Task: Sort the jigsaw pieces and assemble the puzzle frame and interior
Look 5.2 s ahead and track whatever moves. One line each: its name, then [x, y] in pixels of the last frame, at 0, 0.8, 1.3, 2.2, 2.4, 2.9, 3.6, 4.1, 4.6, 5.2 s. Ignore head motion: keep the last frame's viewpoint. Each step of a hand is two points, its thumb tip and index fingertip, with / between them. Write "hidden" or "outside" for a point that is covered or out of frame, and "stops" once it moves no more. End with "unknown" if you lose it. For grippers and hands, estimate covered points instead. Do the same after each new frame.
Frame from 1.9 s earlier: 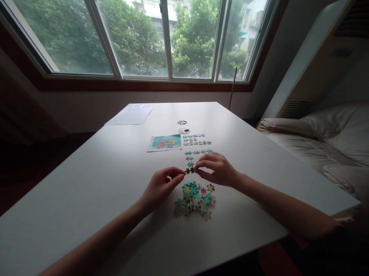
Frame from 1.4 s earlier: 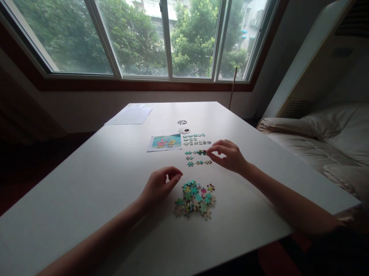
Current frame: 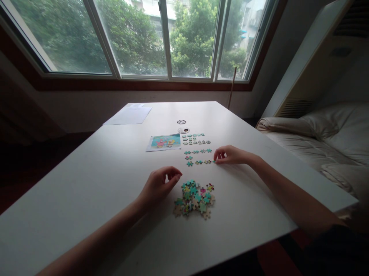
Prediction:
teal jigsaw piece: hidden [189, 184] [188, 179] [199, 155] [200, 153] [215, 146] [216, 149] stops
yellow and pink jigsaw piece: [210, 187] [210, 187] [210, 187] [210, 187] [210, 187] [210, 187] [210, 187] [210, 187] [209, 187] [198, 182]
left hand: [179, 175]/[181, 177] [184, 184]/[187, 183] [184, 179]/[183, 182] [183, 176]/[183, 179] [183, 175]/[183, 178] [182, 176]/[182, 180] [182, 177]/[183, 180] [182, 176]/[182, 179] [184, 179]/[186, 183] [193, 184]/[195, 187]
right hand: [217, 163]/[215, 161] [194, 185]/[191, 182] [193, 181]/[192, 177] [206, 157]/[205, 156] [208, 156]/[206, 156] [220, 147]/[220, 148] [217, 149]/[215, 149] [219, 146]/[217, 145] [213, 189]/[207, 181] [204, 183]/[202, 182]

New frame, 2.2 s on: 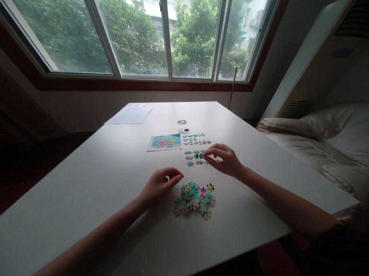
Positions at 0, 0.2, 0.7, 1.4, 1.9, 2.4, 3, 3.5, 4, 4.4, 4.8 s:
teal jigsaw piece: [199, 156] [200, 153] [216, 147] [216, 150] stops
yellow and pink jigsaw piece: [210, 187] [210, 187] [210, 187] [210, 187] [210, 187] [209, 187] [198, 183] [196, 184] [196, 178] [197, 176] [209, 158]
left hand: [183, 176]/[183, 179] [183, 175]/[183, 178] [182, 176]/[183, 180] [182, 177]/[183, 180] [182, 176]/[182, 180] [184, 179]/[186, 183] [193, 184]/[195, 187] [195, 184]/[196, 188] [193, 178]/[193, 183] [191, 176]/[191, 181] [182, 190]/[178, 192]
right hand: [206, 157]/[205, 157] [208, 156]/[207, 156] [220, 147]/[220, 148] [217, 150]/[216, 149] [219, 147]/[218, 146] [213, 190]/[208, 182] [204, 184]/[202, 182] [198, 185]/[198, 177] [200, 179]/[200, 177] [203, 175]/[203, 174] [216, 160]/[214, 159]

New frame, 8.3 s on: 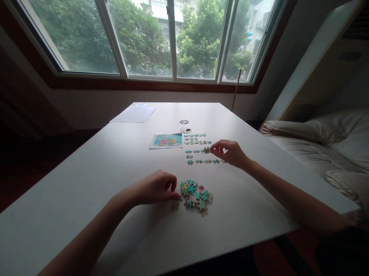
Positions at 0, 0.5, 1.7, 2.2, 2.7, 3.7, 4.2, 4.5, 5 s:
yellow-green jigsaw edge piece: [206, 150] [217, 142] stops
pink and teal jigsaw piece: hidden hidden hidden [185, 173] [190, 172] [205, 153] [200, 151] [198, 155] [197, 156]
left hand: [179, 196]/[171, 195] [180, 209]/[171, 203] [162, 188]/[162, 194] [187, 169]/[185, 170] [191, 172]/[189, 169] [178, 178]/[179, 179] [175, 202]/[175, 195] [172, 206]/[177, 197] [174, 204]/[180, 197]
right hand: [212, 151]/[212, 151] [218, 142]/[218, 142] [213, 159]/[211, 160] [195, 176]/[194, 176] [194, 174]/[194, 173] [212, 156]/[210, 155] [204, 152]/[204, 153] [201, 155]/[200, 156] [204, 156]/[203, 156]

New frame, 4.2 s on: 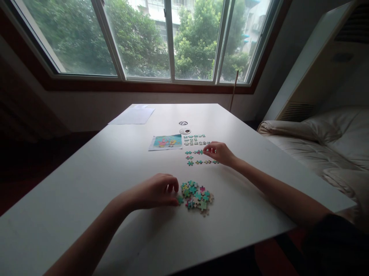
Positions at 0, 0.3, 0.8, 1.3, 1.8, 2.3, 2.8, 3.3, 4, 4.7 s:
green jigsaw edge piece: [179, 200] [179, 200] [179, 200] [178, 200] [182, 171] [188, 170] [197, 158] [202, 150] [200, 138] [200, 139]
left hand: [177, 203]/[176, 196] [174, 207]/[178, 197] [176, 205]/[182, 198] [176, 204]/[177, 200] [184, 173]/[183, 172] [188, 172]/[186, 172] [187, 185]/[187, 182] [188, 198]/[190, 193] stops
right hand: [205, 153]/[204, 153] [201, 156]/[201, 156] [204, 156]/[204, 156] [206, 164]/[204, 165] [198, 173]/[196, 174] [191, 174]/[193, 172] [203, 159]/[202, 159] [207, 152]/[206, 152] [202, 138]/[203, 138] [205, 147]/[204, 148]

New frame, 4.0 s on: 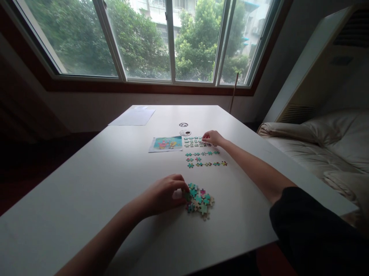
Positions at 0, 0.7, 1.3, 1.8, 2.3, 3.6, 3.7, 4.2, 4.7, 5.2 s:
green jigsaw edge piece: hidden hidden [191, 177] [193, 176] [196, 170] [208, 139] [205, 140] stops
left hand: [186, 202]/[190, 197] [187, 200]/[189, 197] [191, 178]/[186, 179] [193, 180]/[189, 180] [192, 182]/[190, 184] [180, 187]/[183, 189] [179, 186]/[182, 188] [178, 186]/[181, 188] [184, 200]/[189, 195] [185, 191]/[186, 196]
right hand: [203, 140]/[203, 140] [205, 150]/[204, 150] [194, 182]/[196, 178] [196, 177]/[196, 177] [201, 169]/[199, 169] [210, 139]/[210, 140] [209, 140]/[209, 140] [208, 141]/[208, 141] [206, 152]/[205, 152] [200, 174]/[199, 175]

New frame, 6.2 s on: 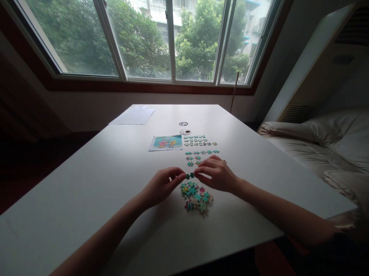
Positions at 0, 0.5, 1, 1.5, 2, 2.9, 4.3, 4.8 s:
turquoise jigsaw piece: [190, 176] [203, 154] [224, 150] [224, 151] [224, 151] [224, 151] hidden hidden
pink and green jigsaw piece: hidden hidden hidden hidden hidden [189, 188] [205, 153] [205, 153]
left hand: [185, 175]/[185, 180] [180, 185]/[180, 185] [179, 187]/[181, 186] [178, 188]/[181, 186] [183, 202]/[185, 197] [191, 190]/[187, 190] [182, 180]/[185, 182] [182, 185]/[187, 187]
right hand: [197, 175]/[196, 175] [209, 157]/[207, 157] [228, 149]/[228, 150] [227, 151]/[225, 150] [225, 150]/[223, 150] [204, 169]/[202, 171] [211, 155]/[209, 155] [210, 154]/[209, 155]

